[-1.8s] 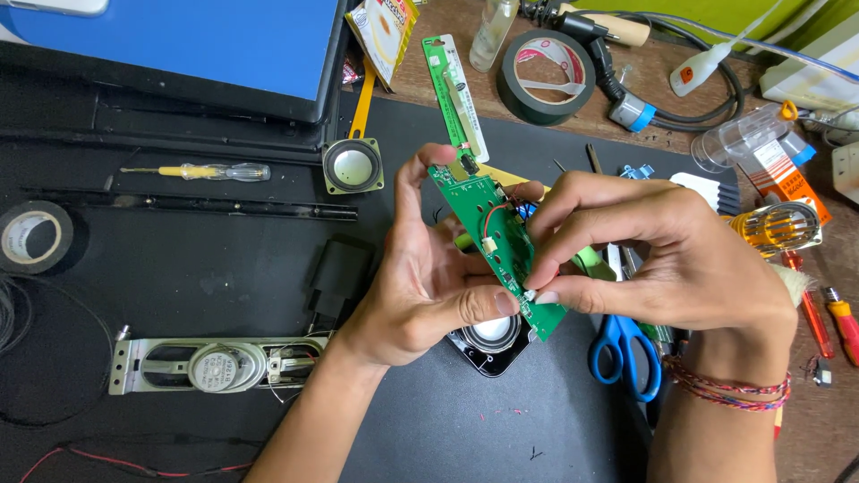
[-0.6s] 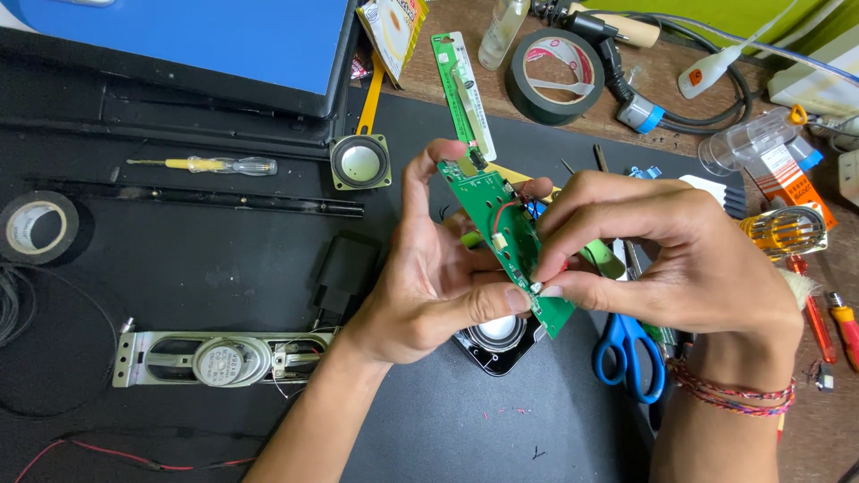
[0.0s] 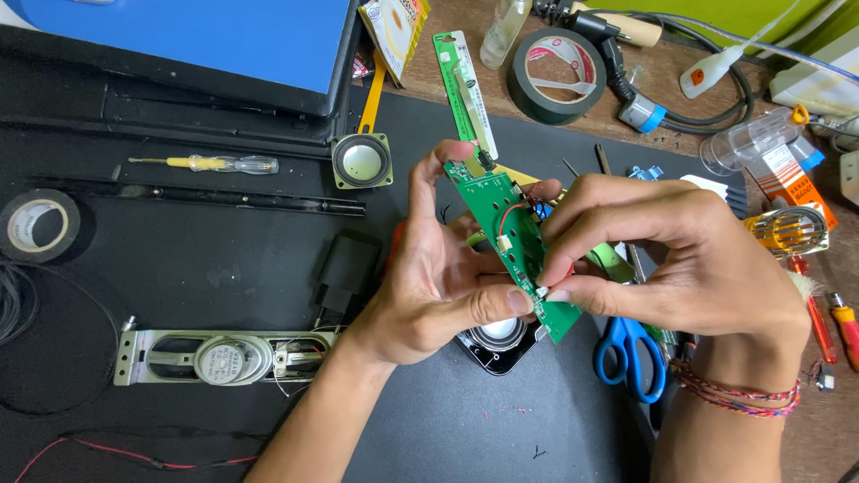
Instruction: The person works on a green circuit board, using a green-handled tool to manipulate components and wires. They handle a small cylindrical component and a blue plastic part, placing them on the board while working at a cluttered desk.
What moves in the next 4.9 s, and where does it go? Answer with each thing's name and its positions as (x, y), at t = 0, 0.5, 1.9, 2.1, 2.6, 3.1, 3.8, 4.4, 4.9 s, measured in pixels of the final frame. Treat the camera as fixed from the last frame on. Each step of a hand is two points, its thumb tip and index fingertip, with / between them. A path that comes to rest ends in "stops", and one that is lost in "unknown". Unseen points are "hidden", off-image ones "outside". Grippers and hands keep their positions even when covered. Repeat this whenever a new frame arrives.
green cylindrical battery with wire plug: (609, 262) (607, 259) (605, 256) (620, 251) (618, 253) (619, 253) (625, 255) (625, 249) (608, 240)
right hand: (563, 301)/(556, 287) (562, 301)/(556, 287) (565, 298)/(566, 279) (570, 295)/(557, 283) (557, 310)/(559, 290) (550, 304)/(556, 294) (583, 295)/(561, 283) (560, 289)/(554, 275) (557, 277)/(549, 263)

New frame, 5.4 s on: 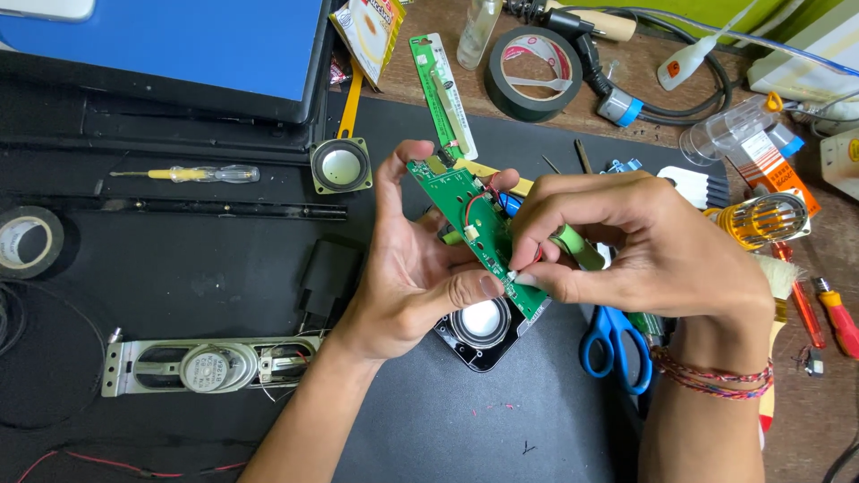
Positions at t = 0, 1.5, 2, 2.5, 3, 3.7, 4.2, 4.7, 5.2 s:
green circuit board with digit display: (481, 236) (478, 241) (474, 242) (480, 245) (494, 251) (483, 229) (500, 237) (515, 240) (489, 242)
green cylindrical battery with wire plug: (576, 247) (581, 258) (579, 263) (579, 264) (577, 262) (558, 240) (567, 234) (580, 233) (580, 275)
left hand: (494, 297)/(428, 148) (493, 302)/(429, 149) (490, 302)/(429, 154) (493, 305)/(444, 154) (481, 310)/(446, 156) (478, 256)/(442, 145) (482, 258)/(447, 160) (454, 226)/(447, 211) (425, 205)/(408, 190)
right hand: (534, 288)/(529, 274) (534, 294)/(528, 286) (527, 306)/(522, 288) (527, 302)/(520, 291) (579, 292)/(541, 256) (555, 266)/(538, 237) (573, 258)/(556, 233) (573, 246)/(561, 222) (576, 259)/(545, 234)

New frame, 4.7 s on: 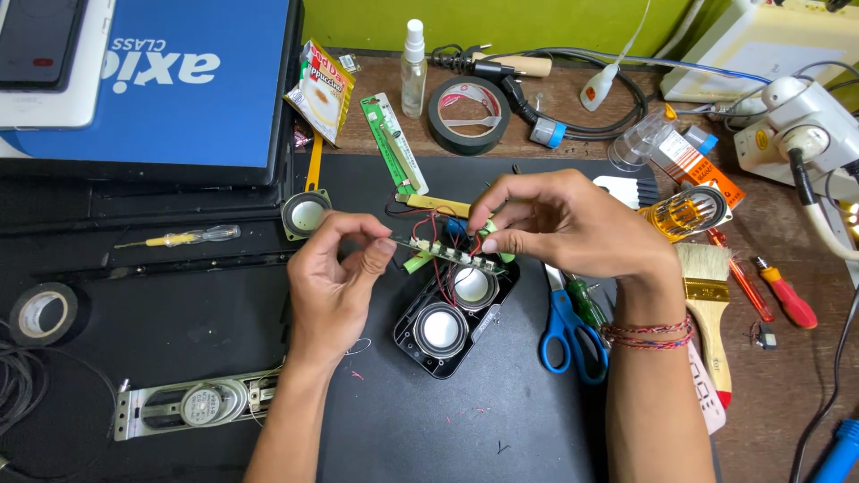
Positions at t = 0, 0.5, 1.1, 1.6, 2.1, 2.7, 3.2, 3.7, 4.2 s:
green circuit board with digit display: (446, 252) (421, 257) (431, 254) (448, 249) (418, 273) (408, 286) (409, 289) (419, 295) (455, 256)
green cylindrical battery with wire plug: (497, 239) (503, 275) (455, 322) (446, 316) (450, 313) hidden hidden hidden (434, 321)
left hand: (394, 248)/(386, 236) (363, 233)/(348, 223) (368, 245)/(343, 205) (382, 236)/(360, 205) (388, 242)/(370, 209) (390, 241)/(367, 217) (393, 241)/(370, 220) (408, 247)/(380, 226) (406, 322)/(430, 259)
right hand: (493, 251)/(479, 232) (498, 261)/(468, 244) (477, 304)/(466, 269) (474, 305)/(448, 260) (474, 307)/(467, 287) (482, 278)/(480, 269) (481, 256)/(479, 242) (443, 237)/(445, 243) (514, 206)/(498, 217)

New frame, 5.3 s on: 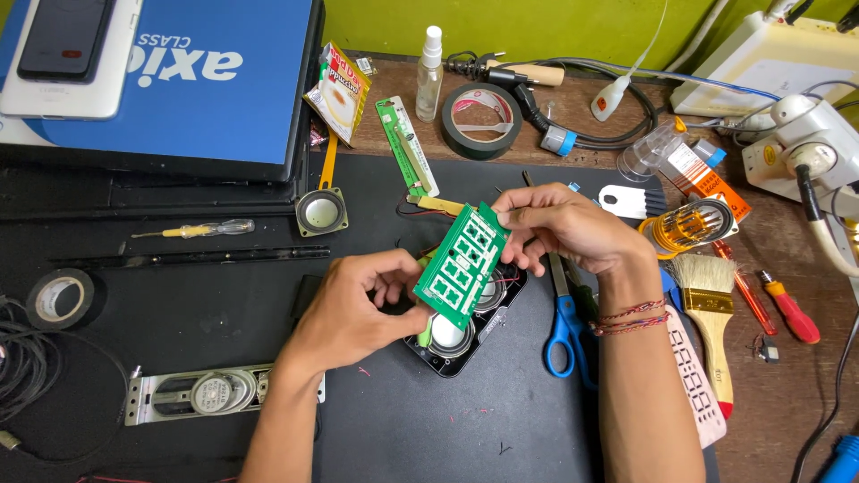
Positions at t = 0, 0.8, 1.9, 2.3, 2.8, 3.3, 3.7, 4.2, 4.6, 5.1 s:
green circuit board with digit display: (462, 264) (471, 288) (468, 308) (461, 306) (472, 307) (475, 303) (479, 300) (474, 293) (484, 295) (476, 300)
green cylindrical battery with wire plug: (425, 333) (425, 344) hidden hidden hidden hidden hidden (437, 355) stops
left hand: (430, 320)/(418, 300) (430, 337)/(426, 320) (427, 370)/(425, 358) (426, 367)/(415, 350) (433, 363)/(429, 351) (431, 354)/(437, 347) (439, 347)/(442, 337) (422, 320)/(431, 316) (435, 341)/(441, 327) (423, 329)/(437, 302)
right hand: (504, 216)/(500, 232) (509, 234)/(512, 245) (504, 247)/(508, 258) (505, 247)/(507, 258) (505, 245)/(509, 256) (508, 238)/(513, 249) (510, 236)/(508, 244) (514, 240)/(483, 216) (519, 238)/(497, 225) (498, 254)/(494, 239)

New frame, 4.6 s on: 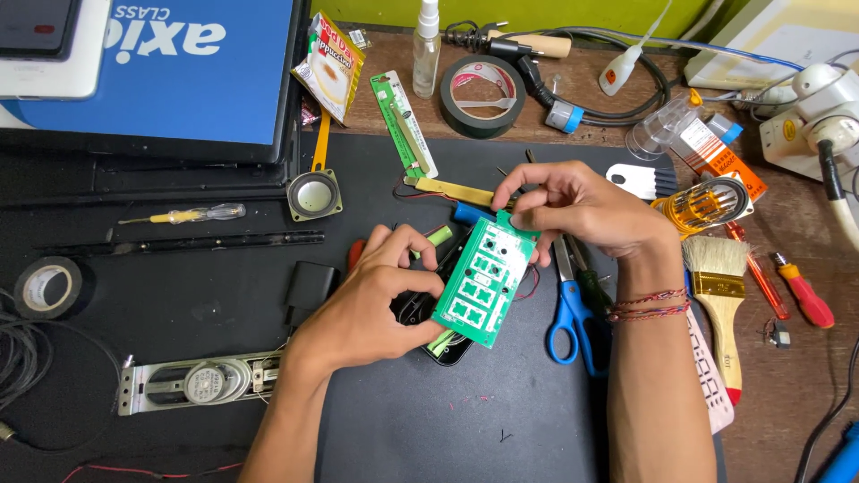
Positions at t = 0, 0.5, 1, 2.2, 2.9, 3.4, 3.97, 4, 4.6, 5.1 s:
green circuit board with digit display: (485, 279) (476, 285) (506, 274) (481, 297) (479, 282) (459, 265) (452, 252) (452, 252) (436, 268) (430, 274)
green cylindrical battery with wire plug: (442, 341) (436, 341) (463, 315) (427, 313) hidden hidden hidden hidden (399, 229) (399, 229)
black housing with two speakers: (463, 299) (463, 299) (463, 299) (446, 290) (444, 292) (451, 303) stops
left hand: (434, 327)/(439, 313) (420, 315)/(434, 288) (419, 303)/(434, 271) (450, 351)/(434, 256) (414, 292)/(437, 253) (437, 283)/(441, 245) (435, 261)/(431, 234) (435, 261)/(430, 235) (444, 272)/(434, 269) (451, 273)/(441, 272)
right hand: (521, 220)/(498, 206) (499, 236)/(494, 221) (516, 205)/(507, 198) (492, 246)/(498, 242) (506, 228)/(503, 216) (507, 232)/(506, 215) (499, 250)/(496, 223) (501, 252)/(499, 227) (478, 258)/(480, 250) (472, 275)/(470, 271)

